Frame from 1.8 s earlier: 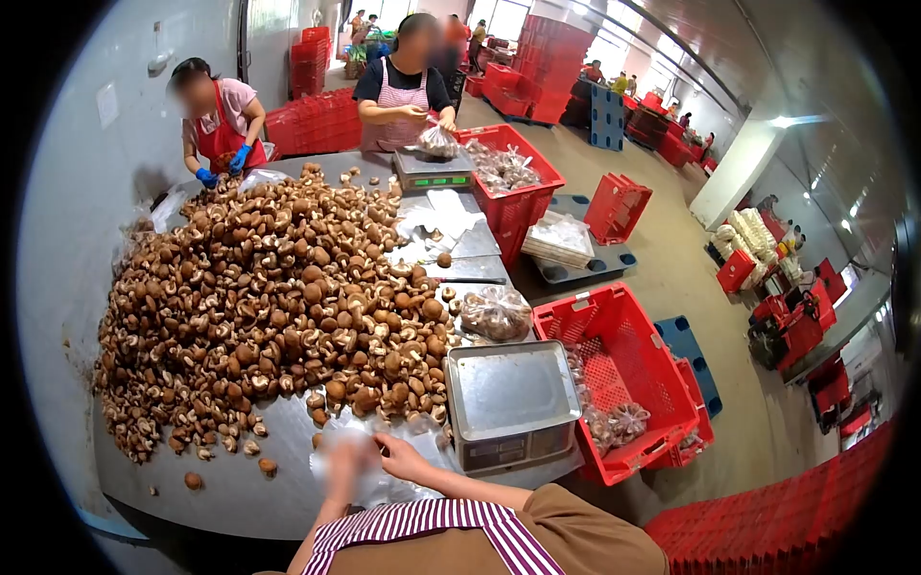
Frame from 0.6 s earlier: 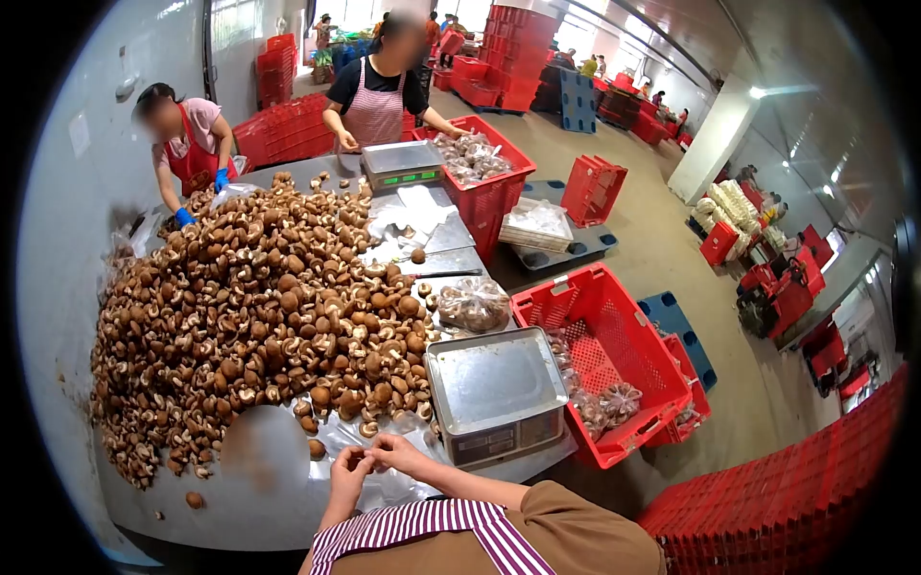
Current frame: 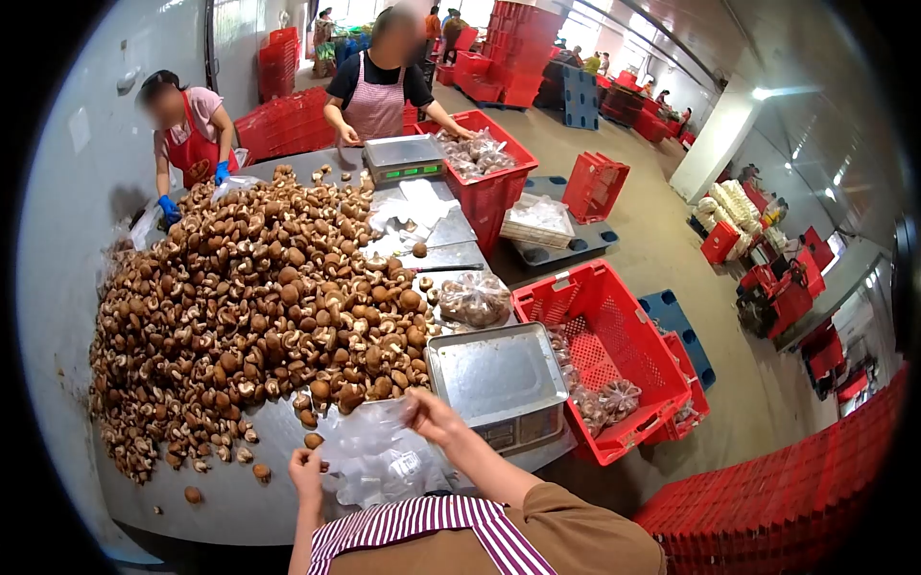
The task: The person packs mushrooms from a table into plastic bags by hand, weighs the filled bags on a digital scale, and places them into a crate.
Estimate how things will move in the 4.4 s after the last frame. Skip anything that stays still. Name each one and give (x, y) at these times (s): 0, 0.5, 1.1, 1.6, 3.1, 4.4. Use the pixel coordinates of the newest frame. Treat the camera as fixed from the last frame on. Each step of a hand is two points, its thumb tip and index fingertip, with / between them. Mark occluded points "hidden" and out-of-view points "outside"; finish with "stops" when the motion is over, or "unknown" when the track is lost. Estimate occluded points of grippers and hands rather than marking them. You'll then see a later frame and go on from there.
clear plastic bag: (368, 443) (380, 457) (370, 446) (355, 469) (306, 402) (315, 378)
bunch of brown mushrooms: hidden hidden hidden hidden (288, 363) (305, 352)
left hand: (315, 454)/(316, 456) (351, 454)/(345, 434) (334, 463)/(333, 451) (295, 474)/(299, 470) (237, 375)/(260, 383) (257, 358)/(270, 359)
right hand: (411, 388)/(411, 394) (351, 443)/(358, 437) (391, 425)/(390, 411) (391, 443)/(388, 450) (338, 360)/(334, 368) (345, 318)/(339, 335)

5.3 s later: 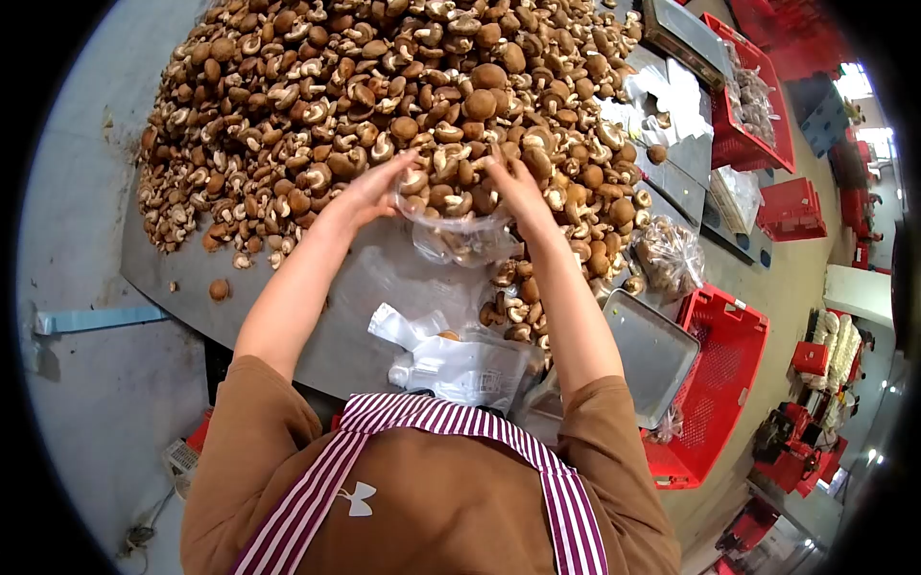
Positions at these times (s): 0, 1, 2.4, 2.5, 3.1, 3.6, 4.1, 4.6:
clear plastic bag: (460, 230) (453, 336) (639, 461) (661, 450) (659, 426) (662, 417) (657, 410) (659, 407)
bunch of brown mushrooms: (455, 190) (453, 318) (622, 429) (648, 423) (653, 395) stops
large dark brown mushroom: hidden (458, 320) (623, 471) (648, 460) (651, 433) (652, 428) (651, 429) (665, 439)
left hand: (414, 154)/(423, 167) (393, 325)/(412, 322) (566, 480)/(584, 475) (604, 454)/(616, 451) (631, 413)/(634, 391) (658, 426)/(663, 417) (643, 394)/(649, 380) (633, 415)/(661, 395)
right hand: (490, 162)/(506, 162) (510, 335)/(515, 301) (730, 446)/(726, 443) (735, 447)/(735, 442) (685, 439)/(693, 423) (679, 426)/(681, 423) stops

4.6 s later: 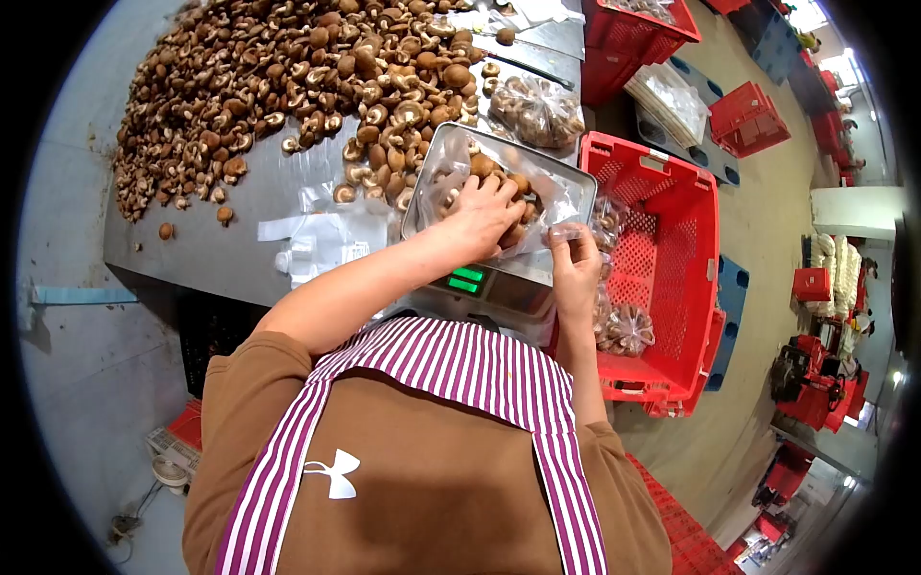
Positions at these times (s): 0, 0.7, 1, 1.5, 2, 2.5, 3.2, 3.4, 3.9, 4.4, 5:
clear plastic bag: (504, 204) (509, 202) (514, 201) (484, 195) (482, 184) (462, 196) (478, 191) (492, 185) (508, 193) (461, 193) (506, 211)
bunch of brown mushrooms: (504, 198) (504, 198) (504, 198) (504, 198) (504, 198) (504, 198) (504, 198) (497, 187) (523, 193) (474, 193) (526, 219)
large dark brown mushroom: (495, 216) (476, 174) (464, 148) (311, 146) hidden hidden hidden hidden hidden hidden hidden
left hand: (495, 242)/(520, 206) (488, 237)/(511, 203) (492, 179)/(474, 128) (331, 144)/(314, 142) (446, 198)/(429, 135) (410, 185)/(400, 148) (431, 170)/(418, 157) (466, 161)/(474, 154) (489, 221)/(503, 219) (417, 142)/(415, 152) (479, 178)/(479, 183)
right hand: (554, 232)/(554, 231) (561, 242)/(560, 233) (551, 242)/(554, 233) (560, 238)/(556, 232) (487, 216)/(487, 199) (468, 155)/(481, 144) (560, 216)/(560, 223) (595, 183)/(578, 188) (515, 169)/(488, 154) (488, 233)/(500, 233) (517, 167)/(500, 166)

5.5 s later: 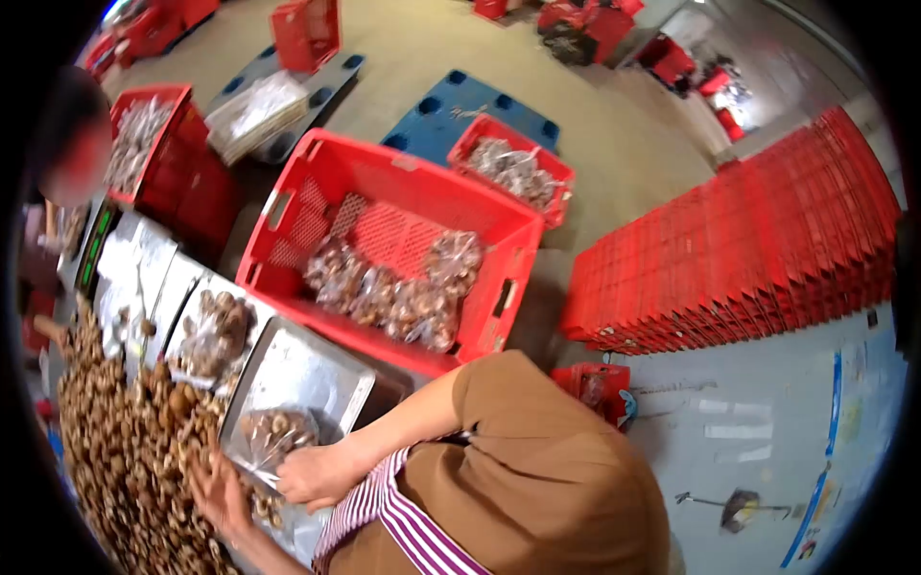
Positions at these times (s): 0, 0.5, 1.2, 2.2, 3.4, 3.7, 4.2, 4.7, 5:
clear plastic bag: (276, 438) (271, 400) (407, 261) (394, 324) stops
clear plastic bag: hidden hidden (317, 542) (321, 553) (320, 543) (311, 557) outside outside outside
bunch of brown mushrooms: (276, 436) (242, 408) (387, 287) hidden hidden hidden hidden hidden hidden
left hand: (191, 467)/(191, 443) (337, 496)/(327, 457) (304, 528)/(310, 531) (335, 565)/(335, 564) (348, 570)/(348, 570) (351, 573)/(349, 573) outside outside outside
right hand: (314, 512)/(309, 495) (277, 396)/(264, 383) (402, 245)/(398, 242) unknown

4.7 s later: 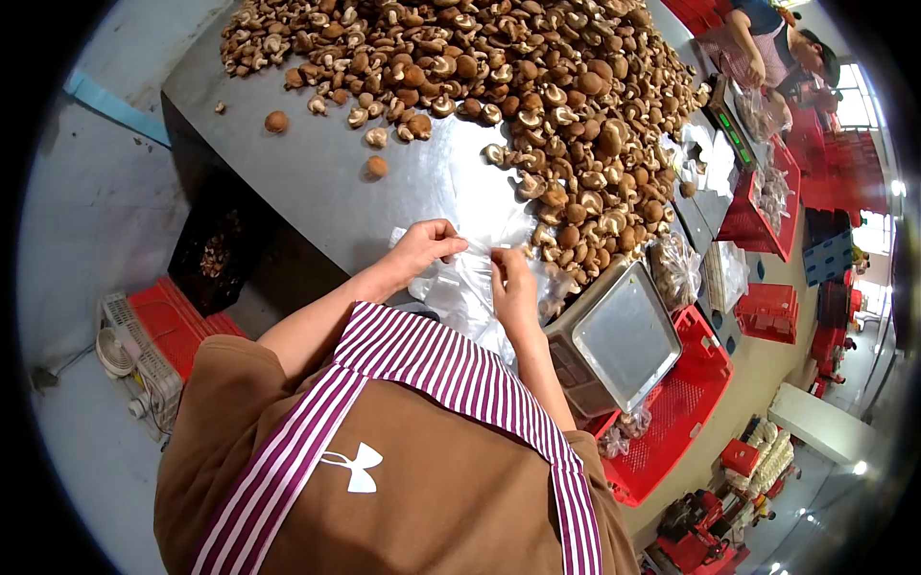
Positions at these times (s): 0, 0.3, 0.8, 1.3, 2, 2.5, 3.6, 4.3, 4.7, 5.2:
clear plastic bag: (489, 273) (492, 279) (485, 267) (457, 269) (475, 242) (473, 212) (480, 220) (484, 212) (487, 214) (488, 225)
handful of brown mushrooms: hidden hidden hidden hidden (405, 71) (468, 112) (441, 92) (437, 42) (490, 91) (503, 104)
left hand: (465, 243)/(459, 247) (475, 258)/(459, 260) (473, 289)/(462, 280) (402, 236)/(388, 248) (411, 52)/(387, 33) (487, 139)/(465, 116) (439, 91)/(439, 74) (448, 29)/(427, 21) (506, 81)/(493, 67) (514, 57)/(512, 48)
right hand: (492, 266)/(491, 259) (504, 268)/(509, 260) (465, 273)/(465, 273) (542, 259)/(541, 274) (527, 255)/(526, 262) (526, 236)/(524, 244) (520, 235)/(519, 242) (521, 226)/(522, 232) (515, 219)/(515, 226) (523, 229)/(522, 237)

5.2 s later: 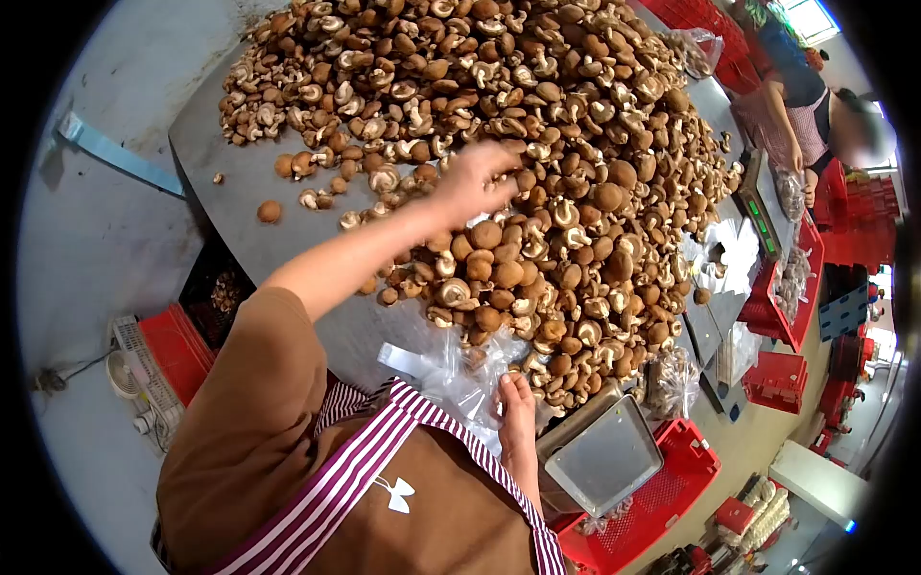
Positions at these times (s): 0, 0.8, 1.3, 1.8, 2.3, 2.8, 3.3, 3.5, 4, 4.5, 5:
clear plastic bag: (471, 371) (461, 376) (454, 376) (457, 375) (471, 378) (481, 384) (487, 388) (485, 395) (484, 393) (477, 399) (465, 404)
handful of brown mushrooms: (497, 244) (527, 247) (438, 159) (442, 212) (436, 183) (549, 244) (540, 290) (540, 299) (584, 223) (520, 269) hidden
left hand: (515, 183)/(516, 166) (539, 270)/(544, 232) (437, 167)/(441, 142) (431, 210)/(442, 204) (431, 190)/(435, 168) (557, 249)/(562, 221) (532, 293)/(549, 269) (540, 212)/(542, 208) (566, 234)/(596, 211) (484, 296)/(524, 269) (280, 332)/(286, 339)
right hand: (506, 376)/(504, 383) (494, 380)/(493, 389) (493, 384)/(492, 390) (495, 378)/(495, 387) (503, 383)/(498, 389) (510, 391)/(506, 396) (506, 394)/(502, 399) (508, 398)/(504, 405) (511, 399)/(507, 405) (503, 412)/(501, 417) (493, 418)/(491, 424)

